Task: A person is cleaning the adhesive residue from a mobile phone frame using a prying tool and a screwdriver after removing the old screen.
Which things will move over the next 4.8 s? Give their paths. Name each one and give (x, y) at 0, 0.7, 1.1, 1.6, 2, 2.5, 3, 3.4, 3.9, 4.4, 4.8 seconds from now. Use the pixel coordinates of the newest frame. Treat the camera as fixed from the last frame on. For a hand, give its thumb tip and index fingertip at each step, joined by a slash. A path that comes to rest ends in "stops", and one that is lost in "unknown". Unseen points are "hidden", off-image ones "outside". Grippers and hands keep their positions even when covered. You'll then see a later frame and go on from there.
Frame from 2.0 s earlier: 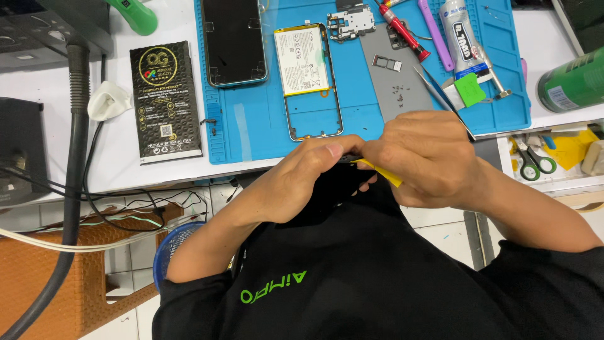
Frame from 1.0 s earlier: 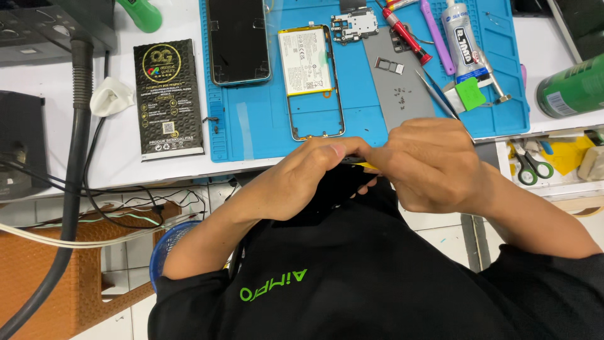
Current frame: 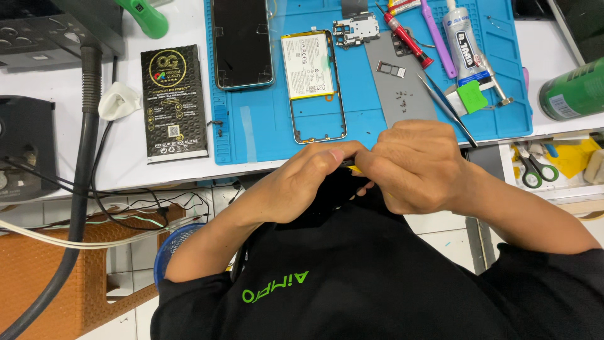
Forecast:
cracked black phone screen: (330, 192) (329, 194) (332, 193) (329, 188) (329, 190) (333, 199) (329, 201) (329, 202) (330, 201) (327, 204) (325, 205)
yellow plastic prying card: (356, 170) (349, 169) (350, 167) (387, 147) (381, 153) (390, 173) (389, 172) (388, 173) (395, 169) (387, 177) (378, 181)
left hand: (345, 155)/(367, 193) (348, 151)/(361, 194) (352, 148)/(368, 192) (343, 139)/(384, 190) (342, 140)/(390, 176) (350, 154)/(398, 185) (355, 152)/(383, 201) (354, 152)/(381, 201) (354, 148)/(392, 192) (352, 154)/(383, 203) (354, 152)/(380, 201)
right hand: (383, 155)/(372, 170) (384, 150)/(368, 172) (379, 150)/(356, 160) (374, 156)/(382, 161) (378, 147)/(392, 160) (373, 162)/(384, 166) (414, 153)/(384, 163) (416, 161)/(382, 163) (382, 157)/(379, 165) (368, 170)/(375, 167) (381, 148)/(374, 170)

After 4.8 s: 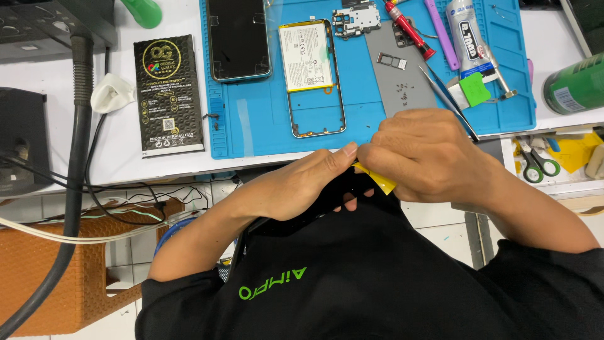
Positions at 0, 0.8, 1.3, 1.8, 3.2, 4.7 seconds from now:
cracked black phone screen: (323, 202) (310, 77) (281, 96) (288, 102) (298, 110) (289, 105)
yellow plastic prying card: (377, 178) (429, 92) (366, 120) (362, 123) (357, 112) (338, 106)
left hand: (353, 148)/(380, 197) (199, 76)/(233, 4) (206, 76)/(225, 36) (216, 77)/(238, 42) (234, 85)/(266, 52) (230, 79)/(268, 52)
right hand: (381, 144)/(373, 166) (416, 84)/(398, 92) (363, 116)/(360, 126) (362, 116)/(361, 128) (360, 109)/(358, 121) (338, 108)/(341, 115)

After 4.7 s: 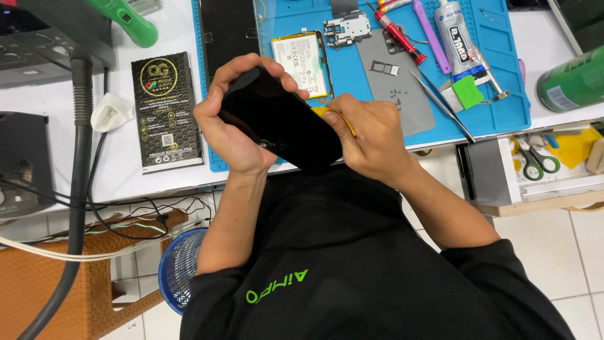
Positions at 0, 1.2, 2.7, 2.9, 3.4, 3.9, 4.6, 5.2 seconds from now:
cracked black phone screen: (280, 119) (283, 124) (295, 134) (296, 133) (305, 140) (323, 144) (304, 115) (278, 87)
yellow plastic prying card: (330, 116) (327, 110) (329, 114) (329, 111) (334, 107) (350, 105) (379, 130) (371, 122)
left hand: (221, 97)/(257, 69) (227, 97)/(266, 73) (250, 101)/(292, 84) (249, 101)/(292, 82) (260, 109)/(302, 91) (276, 106)/(325, 91) (239, 64)/(294, 39) (169, 54)/outside
right hand: (329, 118)/(333, 125) (326, 110)/(326, 118) (326, 114)/(334, 127) (328, 105)/(333, 128) (330, 103)/(336, 126) (344, 101)/(350, 127) (356, 132)/(356, 144) (366, 133)/(368, 156)

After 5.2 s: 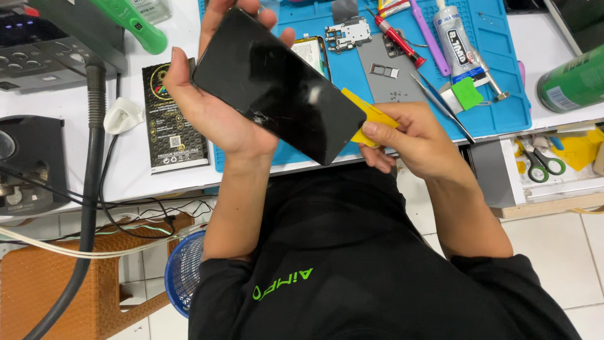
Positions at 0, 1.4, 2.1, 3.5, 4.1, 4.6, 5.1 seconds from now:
cracked black phone screen: (279, 87) (280, 93) (281, 95) (277, 98) (288, 99) (289, 98) (297, 95)
yellow plastic prying card: (370, 121) (339, 140) (333, 143) (342, 135) (339, 135) (338, 138) (335, 138)
left hand: (177, 57)/(230, 3) (203, 125)/(241, 42) (206, 123)/(235, 48) (200, 136)/(231, 54) (214, 138)/(241, 58) (214, 136)/(244, 55) (220, 127)/(251, 49)
right hand: (365, 132)/(368, 154) (335, 140)/(327, 164) (329, 148)/(332, 176) (336, 141)/(338, 171) (332, 138)/(326, 168) (329, 143)/(329, 171) (329, 140)/(321, 165)

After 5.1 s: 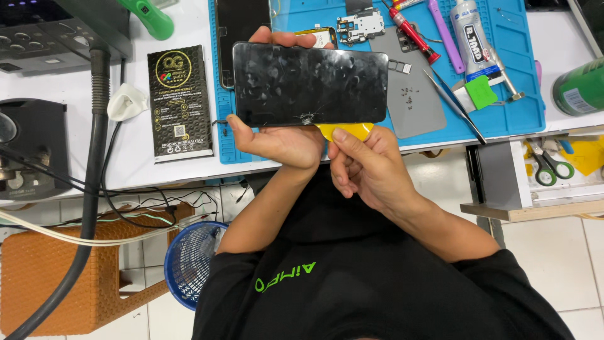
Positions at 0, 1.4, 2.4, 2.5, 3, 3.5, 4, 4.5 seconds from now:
cracked black phone screen: (310, 85) (309, 86) (308, 86) (309, 88) (294, 98) (292, 101) (291, 101) (286, 104)
yellow plastic prying card: (345, 132) (342, 136) (347, 127) (349, 128) (334, 134) (331, 136) (334, 136) (340, 134)
left hand: (228, 116)/(264, 35) (225, 114)/(263, 40) (235, 121)/(266, 41) (238, 123)/(270, 47) (225, 114)/(264, 72) (224, 118)/(260, 75) (226, 128)/(254, 83) (224, 137)/(247, 89)
right hand: (339, 134)/(330, 159) (332, 141)/(333, 169) (347, 129)/(321, 151) (342, 132)/(322, 153) (321, 139)/(316, 164) (320, 139)/(314, 165) (326, 141)/(318, 165) (331, 138)/(321, 161)

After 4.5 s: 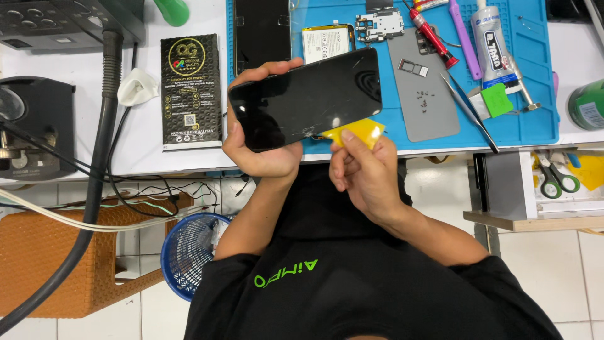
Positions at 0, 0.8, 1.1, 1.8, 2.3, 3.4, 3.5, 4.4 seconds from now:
cracked black phone screen: (306, 98) (309, 99) (311, 99) (315, 102) (314, 102) (320, 100) (322, 99) (325, 102)
yellow plastic prying card: (354, 133) (341, 140) (342, 139) (342, 143) (340, 143) stops
left hand: (241, 128)/(268, 81) (241, 122)/(272, 79) (241, 120)/(274, 79) (246, 117)/(279, 77) (246, 120)/(280, 79) (256, 125)/(286, 81) (256, 125)/(288, 79) (260, 123)/(291, 85)
right hand: (345, 137)/(333, 159) (326, 142)/(319, 169) (330, 144)/(326, 169) (328, 148)/(326, 172) (323, 145)/(318, 169) (321, 146)/(310, 168) (320, 145)/(310, 168) (318, 151)/(315, 174)

